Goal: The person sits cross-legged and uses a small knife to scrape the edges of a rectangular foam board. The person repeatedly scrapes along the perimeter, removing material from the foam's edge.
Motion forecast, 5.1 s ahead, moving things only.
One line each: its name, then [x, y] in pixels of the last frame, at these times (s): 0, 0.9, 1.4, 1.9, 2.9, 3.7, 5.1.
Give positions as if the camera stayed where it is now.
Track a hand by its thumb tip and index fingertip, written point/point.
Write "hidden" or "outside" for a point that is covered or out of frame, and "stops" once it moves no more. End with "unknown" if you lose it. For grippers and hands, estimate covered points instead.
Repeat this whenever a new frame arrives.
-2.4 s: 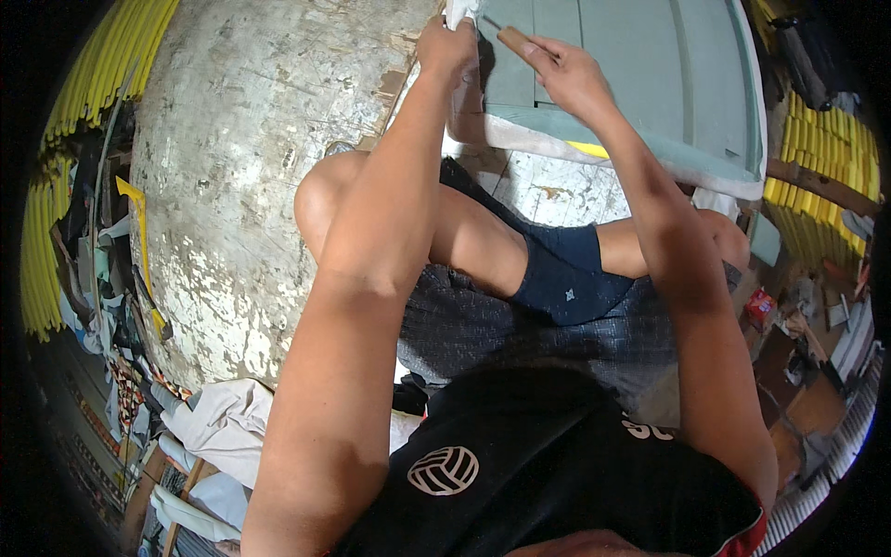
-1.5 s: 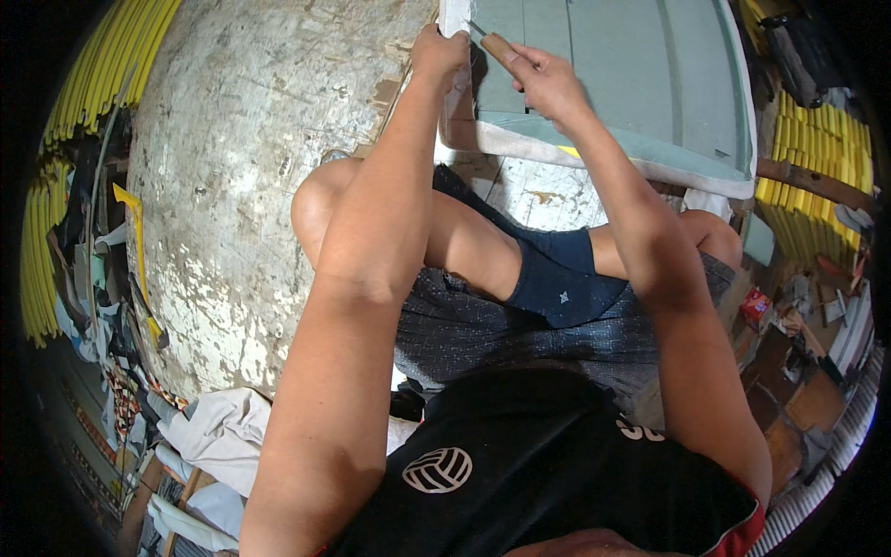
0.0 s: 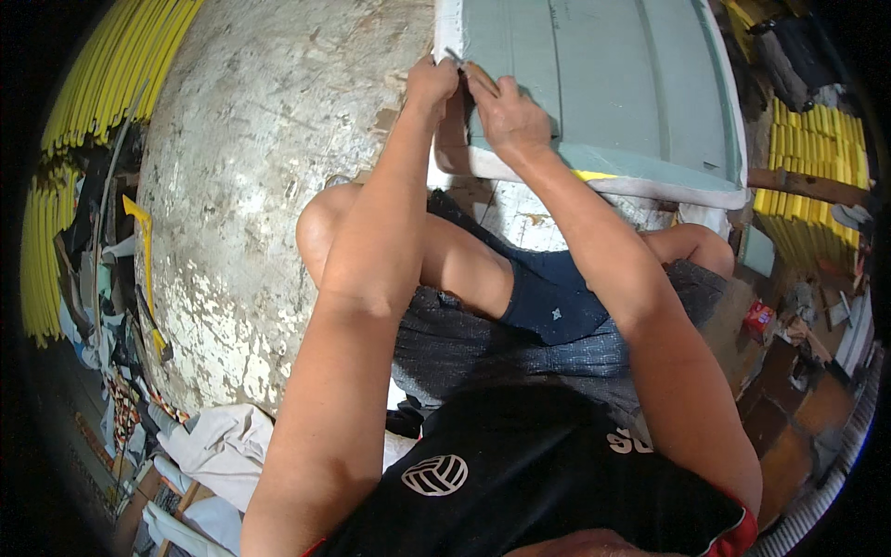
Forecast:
small knife with wooden handle: [475, 74] [498, 51] [494, 45] [492, 56] [493, 58] [485, 60] [481, 65]
left hand: [445, 57]/[443, 61] [455, 59]/[438, 57] [461, 63]/[446, 59] [462, 64]/[441, 62] [468, 73]/[453, 47] [468, 68]/[455, 52] [440, 40]/[453, 45]
right hand: [479, 101]/[467, 76] [507, 52]/[505, 44] [494, 42]/[508, 50] [504, 52]/[504, 54] [501, 59]/[505, 52] [494, 66]/[499, 59] [486, 88]/[494, 62]

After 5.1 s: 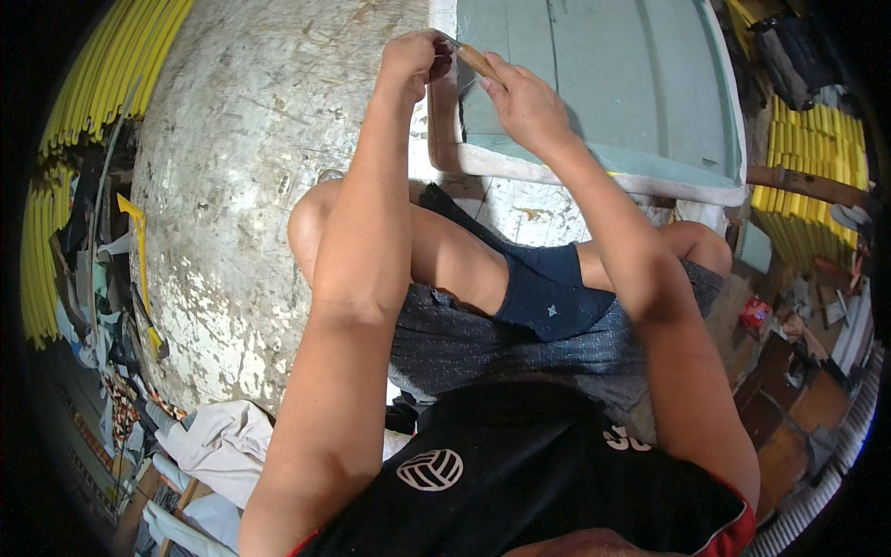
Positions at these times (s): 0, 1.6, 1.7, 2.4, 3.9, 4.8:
small knife with wooden handle: [475, 60] [483, 30] [482, 32] [483, 39] [480, 29] [453, 25]
left hand: [434, 34]/[446, 39] [460, 55]/[435, 46] [459, 55]/[434, 45] [456, 55]/[425, 38] [473, 59]/[444, 25] [442, 43]/[419, 28]
right hand: [481, 83]/[489, 57] [490, 27]/[490, 33] [493, 30]/[486, 30] [498, 34]/[487, 38] [490, 40]/[478, 17] [465, 50]/[458, 18]

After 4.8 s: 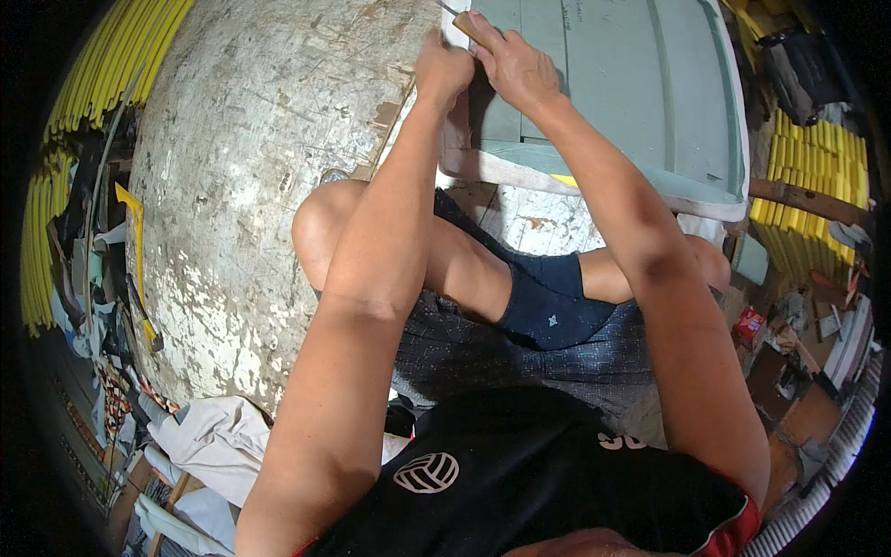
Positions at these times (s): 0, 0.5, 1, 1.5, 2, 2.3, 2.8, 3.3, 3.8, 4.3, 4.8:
small knife with wooden handle: [468, 26] [518, 40] [501, 38] [497, 36] [496, 46] [493, 48] [497, 46] [496, 47] [485, 51] [479, 47] [547, 124]
green foam board with white edging: [599, 88] [600, 88] [595, 88] [596, 90] [596, 91] [602, 86] [600, 81] [598, 81] [594, 78] [597, 78] [606, 48]
left hand: [454, 45]/[431, 27] [457, 42]/[438, 40] [464, 51]/[446, 43] [464, 57]/[450, 50] [468, 58]/[451, 52] [469, 56]/[451, 41] [474, 59]/[457, 31] [479, 59]/[456, 31] [464, 57]/[456, 32] [463, 56]/[455, 40] [459, 51]/[436, 36]
right hand: [478, 53]/[473, 20] [528, 48]/[531, 40] [509, 39]/[506, 31] [494, 34]/[518, 56] [501, 44]/[505, 50] [508, 40]/[495, 59] [502, 49]/[509, 38] [501, 52]/[506, 41] [493, 74]/[487, 43] [490, 67]/[484, 42] [547, 151]/[564, 136]

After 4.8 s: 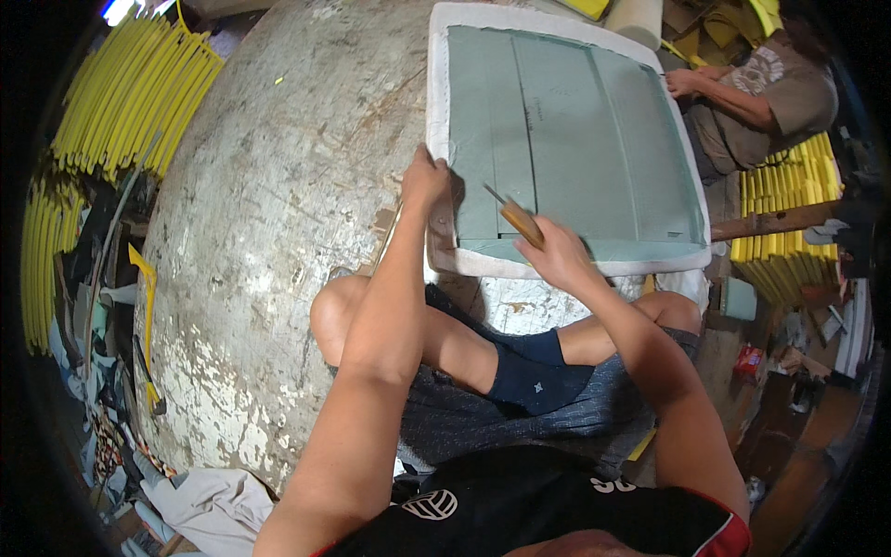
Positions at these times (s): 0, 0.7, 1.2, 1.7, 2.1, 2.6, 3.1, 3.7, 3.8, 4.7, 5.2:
small knife with wooden handle: [518, 219] [640, 244] [643, 232] [658, 238] [660, 242] [680, 214] [687, 213] [670, 208] [670, 200] [685, 201] [685, 201]
green foam board with white edging: [564, 139] [599, 161] [583, 151] [593, 162] [585, 158] [595, 152] [601, 140] [594, 137] [589, 135] [588, 134] [601, 164]
left hand: [441, 159]/[421, 145] [433, 161]/[414, 174] [412, 163]/[392, 176] [443, 177]/[435, 204] [427, 160]/[425, 186] [460, 176]/[459, 201] [453, 152]/[449, 171] [461, 134]/[457, 145] [461, 141]/[451, 157] [461, 143]/[460, 151] [503, 204]/[498, 209]
right hand: [519, 242]/[534, 227] [627, 242]/[621, 249] [632, 225]/[624, 235] [645, 230]/[640, 242] [647, 234]/[640, 246] [669, 207]/[665, 223] [680, 201]/[672, 214] [659, 202]/[653, 209] [660, 195]/[653, 203] [673, 194]/[672, 205] [686, 190]/[699, 200]

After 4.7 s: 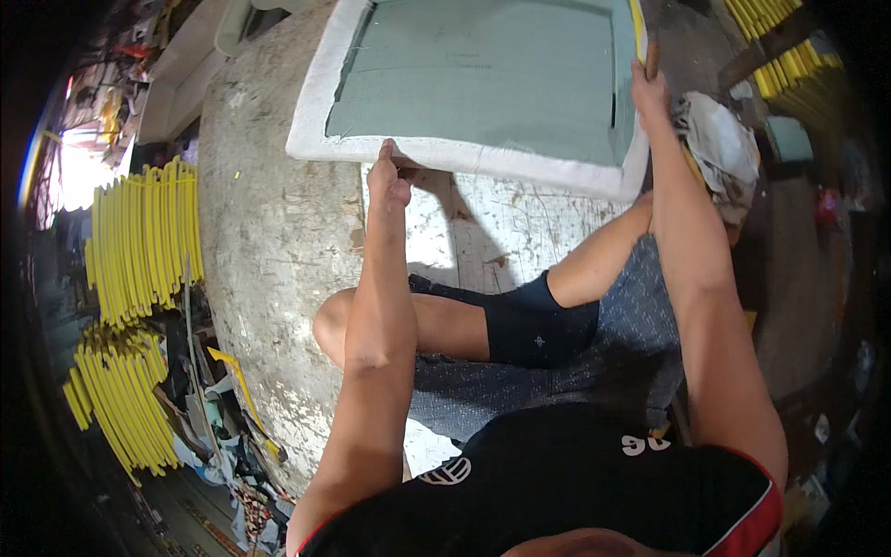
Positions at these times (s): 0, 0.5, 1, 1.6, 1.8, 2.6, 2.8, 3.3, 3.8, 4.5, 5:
small knife with wooden handle: [651, 58] [648, 60] [656, 114] [773, 327] [775, 378] [596, 195] [595, 198] [589, 199] stops
green foam board with white edging: [480, 58] [504, 82] [516, 145] stops
left hand: [385, 140]/[395, 142] [446, 172]/[454, 174] [515, 198]/[520, 221] [554, 222]/[532, 237] [552, 207]/[533, 218] [560, 266]/[543, 252] [594, 238]/[577, 204] [588, 248]/[579, 197] [545, 215]/[523, 168] [547, 210]/[524, 162] [540, 208]/[528, 165]
right hand: [631, 59]/[643, 70] [641, 47]/[664, 50] [651, 143]/[647, 127] [755, 354]/[759, 318] [758, 401]/[764, 362] [600, 221]/[602, 181] [604, 222]/[604, 192] [597, 221]/[598, 192] [595, 212]/[596, 194] [590, 214]/[590, 187] [589, 215]/[598, 183]

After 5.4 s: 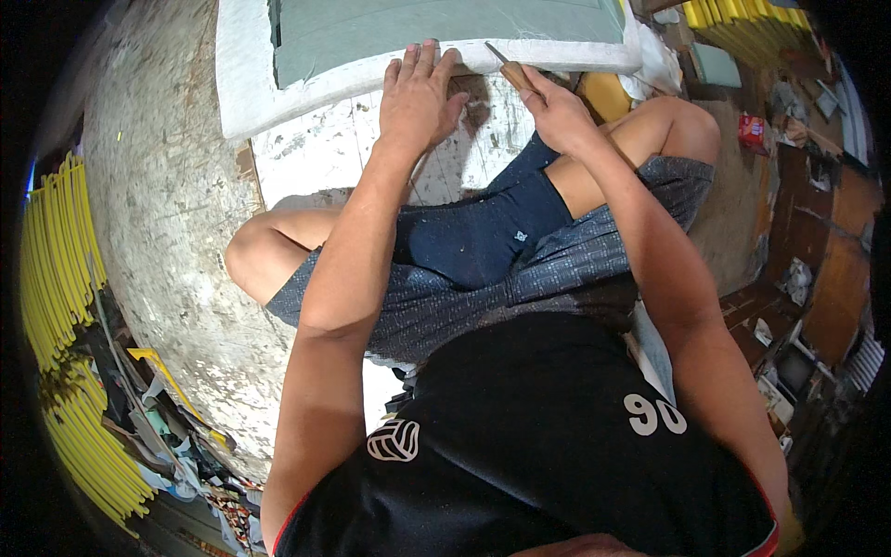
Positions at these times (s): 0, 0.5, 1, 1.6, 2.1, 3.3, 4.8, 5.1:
small knife with wooden handle: [517, 77] [510, 72] [499, 87] [498, 75] [506, 96] [505, 83] stops
left hand: [460, 91]/[451, 48] [460, 90]/[448, 48] [459, 89]/[447, 48] [457, 88]/[445, 49] [458, 91]/[446, 55] [415, 91]/[391, 39] [447, 98]/[450, 58] [447, 97]/[449, 57]
right hand: [522, 89]/[526, 65] [523, 78]/[520, 73] [510, 76]/[478, 92] [510, 71]/[498, 84] [512, 110]/[525, 82] [512, 95]/[516, 73] [519, 91]/[520, 73] [515, 85]/[511, 80]

